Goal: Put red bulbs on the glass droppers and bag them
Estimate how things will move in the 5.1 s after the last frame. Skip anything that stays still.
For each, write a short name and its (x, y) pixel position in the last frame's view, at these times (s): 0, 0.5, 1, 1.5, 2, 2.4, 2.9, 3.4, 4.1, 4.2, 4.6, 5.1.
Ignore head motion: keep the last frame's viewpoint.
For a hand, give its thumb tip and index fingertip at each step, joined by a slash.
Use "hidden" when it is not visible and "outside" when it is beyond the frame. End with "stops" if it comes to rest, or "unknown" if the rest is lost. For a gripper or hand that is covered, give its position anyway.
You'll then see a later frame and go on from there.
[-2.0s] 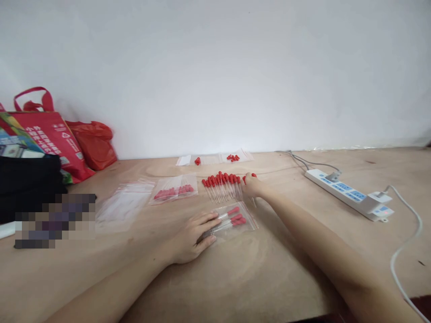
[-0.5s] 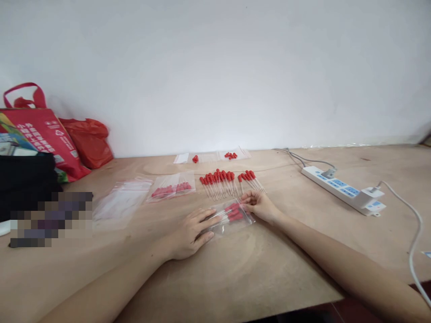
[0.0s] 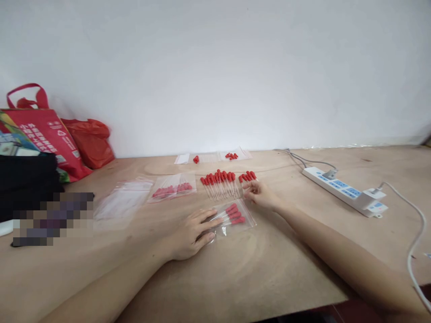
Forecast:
clear zip bag of droppers: (228, 217) (227, 217) (228, 216) (227, 217) (227, 217) (227, 218) (229, 220) (228, 218) (224, 229) (223, 228) (179, 168) (182, 183)
glass dropper with red bulb: (242, 184) (240, 183) (255, 196) (255, 199) (246, 207) (233, 216) hidden hidden hidden hidden hidden hidden
left hand: (211, 234)/(224, 221) (212, 235)/(223, 224) (212, 234)/(224, 221) (212, 234)/(223, 222) (212, 234)/(221, 214) (212, 234)/(220, 214) (210, 234)/(221, 218) (211, 238)/(221, 220) (238, 227)/(233, 213) (237, 227)/(231, 215) (190, 173)/(190, 163) (182, 193)/(186, 187)
right hand: (244, 195)/(243, 191) (236, 184)/(235, 175) (255, 190)/(261, 183) (256, 194)/(263, 188) (248, 202)/(256, 201) (243, 217)/(247, 217) (241, 220)/(248, 223) (239, 211)/(246, 212) (241, 203)/(246, 209) (244, 198)/(247, 206) stops

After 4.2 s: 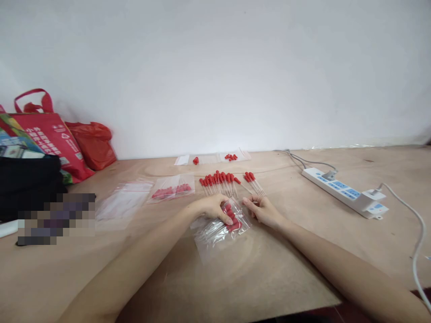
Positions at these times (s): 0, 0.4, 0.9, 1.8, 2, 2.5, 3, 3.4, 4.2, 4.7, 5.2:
clear zip bag of droppers: (220, 229) (176, 170) (181, 185) stops
clear zip bag: hidden hidden (125, 196) (129, 197) (146, 196) (222, 220) (223, 221) (223, 221) (221, 222) (221, 222) (221, 218)
glass dropper with red bulb: (243, 186) (243, 186) (243, 186) (243, 186) (243, 186) (242, 185) (254, 194) (250, 197) (229, 219) stops
left hand: (234, 228)/(228, 216) (188, 174)/(188, 164) (181, 194)/(185, 188) (123, 198)/(123, 196) (156, 198)/(161, 190) (221, 250)/(229, 224) (221, 250)/(229, 224) unknown
right hand: (241, 200)/(245, 208) (242, 199)/(245, 207) (242, 200)/(245, 207) (243, 204)/(245, 209) (245, 195)/(244, 195) (243, 188)/(241, 181) (254, 190)/(260, 178) (249, 193)/(256, 184) (238, 212)/(243, 215) (238, 212)/(242, 213) (240, 209)/(243, 206)

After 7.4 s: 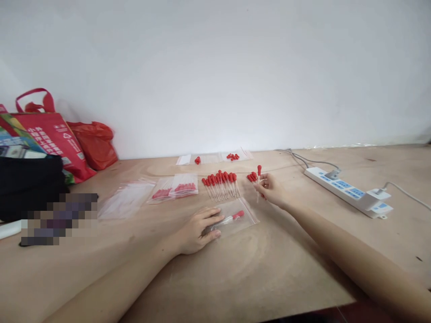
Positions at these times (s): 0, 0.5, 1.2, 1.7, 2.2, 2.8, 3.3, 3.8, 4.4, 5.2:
glass dropper with red bulb: (259, 182) (259, 192) (246, 202) (232, 213) (230, 214) hidden hidden hidden hidden hidden
glass dropper with red bulb: hidden hidden hidden hidden (259, 182) (259, 183) (261, 190) (258, 194) (242, 204) (230, 212)
right hand: (253, 185)/(257, 180) (256, 188)/(266, 179) (252, 195)/(254, 194) (244, 207)/(249, 204) (248, 196)/(247, 198) (253, 183)/(256, 179) (258, 186)/(266, 174) (256, 187)/(262, 182) (248, 197)/(250, 196) (240, 206)/(243, 210)

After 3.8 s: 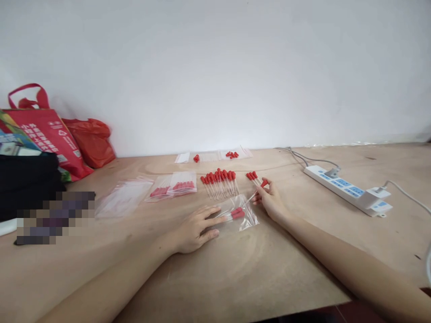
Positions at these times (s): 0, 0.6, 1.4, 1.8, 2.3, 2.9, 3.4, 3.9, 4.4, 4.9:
glass dropper with red bulb: (257, 192) (241, 202) (229, 210) hidden hidden hidden hidden hidden hidden hidden
glass dropper with red bulb: (258, 179) (258, 179) (258, 179) (258, 179) (259, 178) (261, 193) (255, 200) (235, 213) hidden hidden
right hand: (255, 186)/(261, 180) (247, 195)/(248, 194) (239, 204)/(242, 208) (260, 184)/(261, 181) (259, 182)/(263, 177) (253, 196)/(265, 178) (255, 193)/(263, 191) (246, 212)/(245, 211) (258, 183)/(260, 182) (257, 175)/(260, 167)

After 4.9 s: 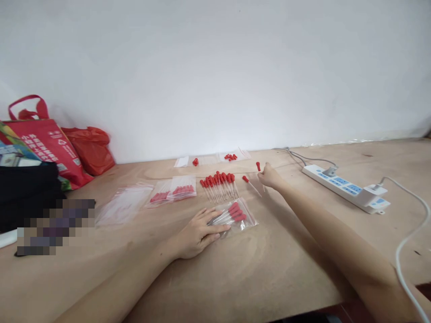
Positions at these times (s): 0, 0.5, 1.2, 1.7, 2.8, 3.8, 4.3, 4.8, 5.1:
clear zip bag: (230, 218) (230, 217) (227, 215) (227, 216) (212, 240) (150, 193) (155, 193) stops
clear zip bag: hidden hidden hidden hidden hidden hidden (123, 200) (172, 197) (206, 195)
glass dropper with red bulb: (261, 177) (259, 198) (248, 212) (234, 218) hidden hidden hidden hidden hidden
glass dropper with red bulb: (251, 186) (251, 186) (251, 186) (251, 186) (251, 186) (251, 186) (251, 186) (253, 183) (261, 179)
left hand: (217, 233)/(230, 227) (217, 233)/(230, 227) (217, 231)/(228, 221) (217, 231)/(229, 221) (224, 234)/(227, 216) (162, 192)/(163, 191) (138, 204)/(129, 204) unknown
right hand: (256, 176)/(259, 168) (255, 199)/(261, 183) (253, 208)/(259, 206) (246, 215)/(244, 223) (236, 240)/(231, 214) (242, 220)/(240, 206) (254, 190)/(254, 185) (254, 185)/(253, 181) (258, 181)/(261, 171)

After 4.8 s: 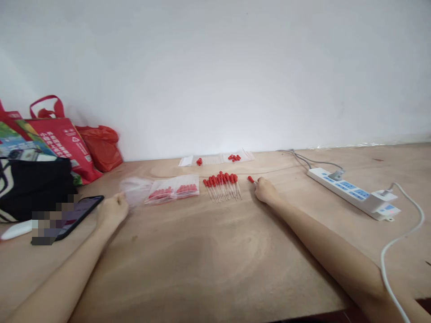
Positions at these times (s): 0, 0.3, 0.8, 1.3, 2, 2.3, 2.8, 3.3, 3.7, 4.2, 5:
clear zip bag: (175, 195) (209, 195) (224, 218) (224, 218) (224, 219) (224, 219) (229, 219) stops
glass dropper with red bulb: (256, 184) (263, 180) (257, 195) (251, 198) (228, 217) (225, 223) stops
glass dropper with red bulb: hidden hidden hidden hidden hidden hidden (238, 185) (238, 185) (247, 184) (256, 195) (256, 197)
right hand: (256, 186)/(256, 183) (261, 182)/(264, 172) (252, 195)/(265, 179) (250, 193)/(257, 186) (238, 215)/(238, 213) (239, 222)/(235, 218) (244, 213)/(242, 216) (234, 183)/(239, 177) (244, 181)/(250, 170) (256, 193)/(261, 179) (256, 193)/(258, 180)

